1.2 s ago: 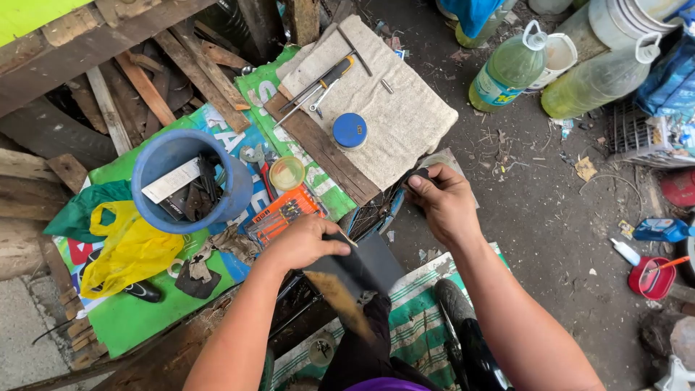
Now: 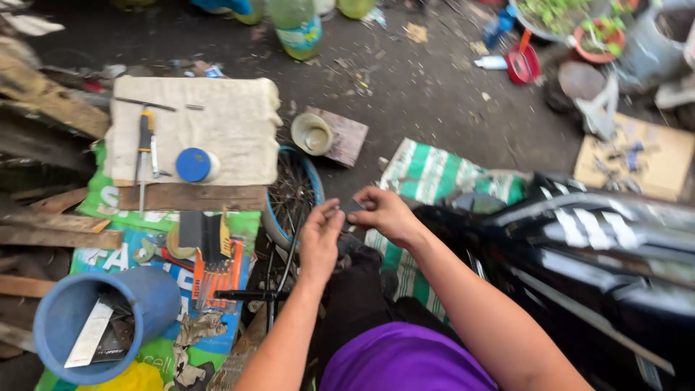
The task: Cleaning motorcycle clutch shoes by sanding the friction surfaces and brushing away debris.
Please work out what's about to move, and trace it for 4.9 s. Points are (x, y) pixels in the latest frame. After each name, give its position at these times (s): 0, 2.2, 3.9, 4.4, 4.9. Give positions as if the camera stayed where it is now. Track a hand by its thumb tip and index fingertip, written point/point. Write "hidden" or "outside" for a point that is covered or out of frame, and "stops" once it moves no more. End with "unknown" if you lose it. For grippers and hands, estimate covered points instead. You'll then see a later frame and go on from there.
small sandpaper piece: (350, 212) outside outside outside outside
left hand: (339, 214)/(336, 202) outside outside outside outside

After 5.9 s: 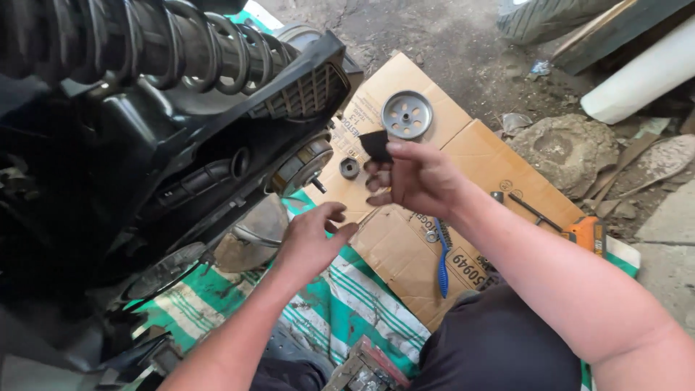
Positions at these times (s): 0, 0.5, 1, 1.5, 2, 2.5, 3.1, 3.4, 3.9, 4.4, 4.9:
small sandpaper piece: (376, 146) (346, 226) (337, 169) (324, 144) (318, 146) (326, 142) (327, 141) (309, 150) (327, 139) (319, 144) (328, 135)
clutch shoe assembly: (302, 167) (302, 167) (302, 167) (310, 156) (310, 160) (314, 158) (314, 158) (309, 162) (314, 156) stops
left hand: (355, 227)/(343, 210) (329, 203)/(334, 199) (325, 186)/(316, 175) (327, 205)/(302, 167) stops
right hand: (392, 148)/(370, 152) (343, 210)/(346, 219) (339, 174)/(340, 167) (332, 147)/(325, 145) (328, 153)/(316, 151) (335, 146)/(327, 145) (338, 145)/(328, 143) (326, 152)/(312, 149) (334, 143)/(326, 141) (334, 148)/(316, 145) (342, 140)/(330, 137)

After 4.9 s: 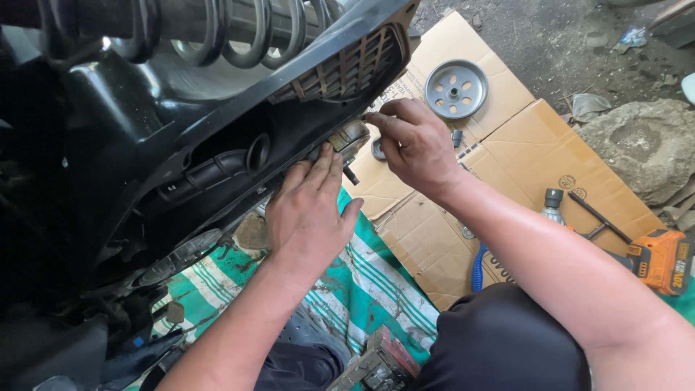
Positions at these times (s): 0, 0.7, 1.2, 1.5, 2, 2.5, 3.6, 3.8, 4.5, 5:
small sandpaper piece: (366, 117) (355, 132) (381, 118) (356, 128) (349, 129) (352, 130) (348, 134) (355, 128) (356, 125) (345, 134)
right hand: (382, 124)/(368, 119) (368, 142)/(352, 140) (395, 127)/(383, 121) (371, 137)/(353, 134) (367, 139)/(350, 133) (369, 146)/(352, 140) (366, 146)/(346, 144) (370, 138)/(350, 136) (368, 133)/(352, 130) (361, 143)/(344, 137)

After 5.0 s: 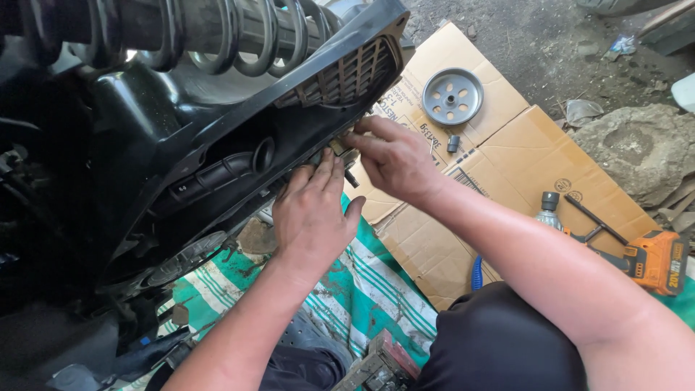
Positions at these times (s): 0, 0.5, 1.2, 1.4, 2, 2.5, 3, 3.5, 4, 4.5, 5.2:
small sandpaper piece: (345, 138) (360, 127) (363, 127) (366, 125) (355, 136) (367, 127) (350, 139) (360, 127) (344, 138) (360, 128) (369, 127)
right hand: (361, 147)/(344, 141) (376, 137)/(360, 133) (380, 138)/(361, 127) (383, 137)/(369, 128) (369, 145)/(351, 140) (379, 140)/(365, 131) (366, 149)/(347, 144) (375, 135)/(364, 131) (362, 146)/(343, 142) (376, 138)/(358, 135) (385, 137)/(370, 131)

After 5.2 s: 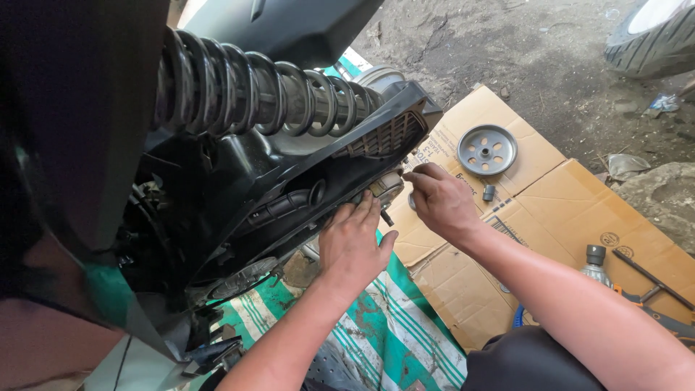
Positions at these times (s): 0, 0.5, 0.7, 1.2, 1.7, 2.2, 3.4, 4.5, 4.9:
small sandpaper piece: (404, 175) (392, 180) (389, 181) (404, 176) (388, 181) (397, 176) (399, 175) (414, 173) (399, 171)
right hand: (417, 184)/(405, 178) (404, 188)/(389, 184) (401, 192)/(385, 188) (419, 184)/(407, 178) (405, 194)/(387, 189) (412, 185)/(397, 181) (412, 186)/(399, 180) (425, 182)/(415, 176) (414, 184)/(401, 176)

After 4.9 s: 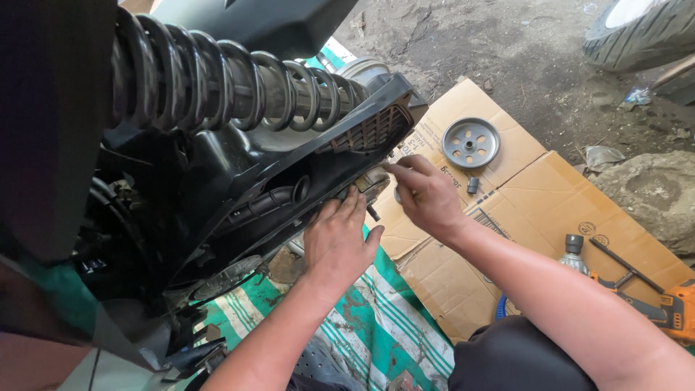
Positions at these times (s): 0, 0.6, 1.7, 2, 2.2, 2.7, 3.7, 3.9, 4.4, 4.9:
small sandpaper piece: (384, 165) (380, 170) (381, 168) (380, 168) (382, 167) (391, 161) (399, 172) (381, 171) (387, 169) (375, 174)
right hand: (400, 178)/(387, 170) (392, 179)/(376, 176) (393, 177)/(380, 172) (392, 178)/(379, 174) (393, 176)/(381, 173) (405, 169)/(389, 162) (408, 179)/(401, 175) (393, 180)/(380, 178) (399, 179)/(387, 172) (384, 183)/(372, 179)

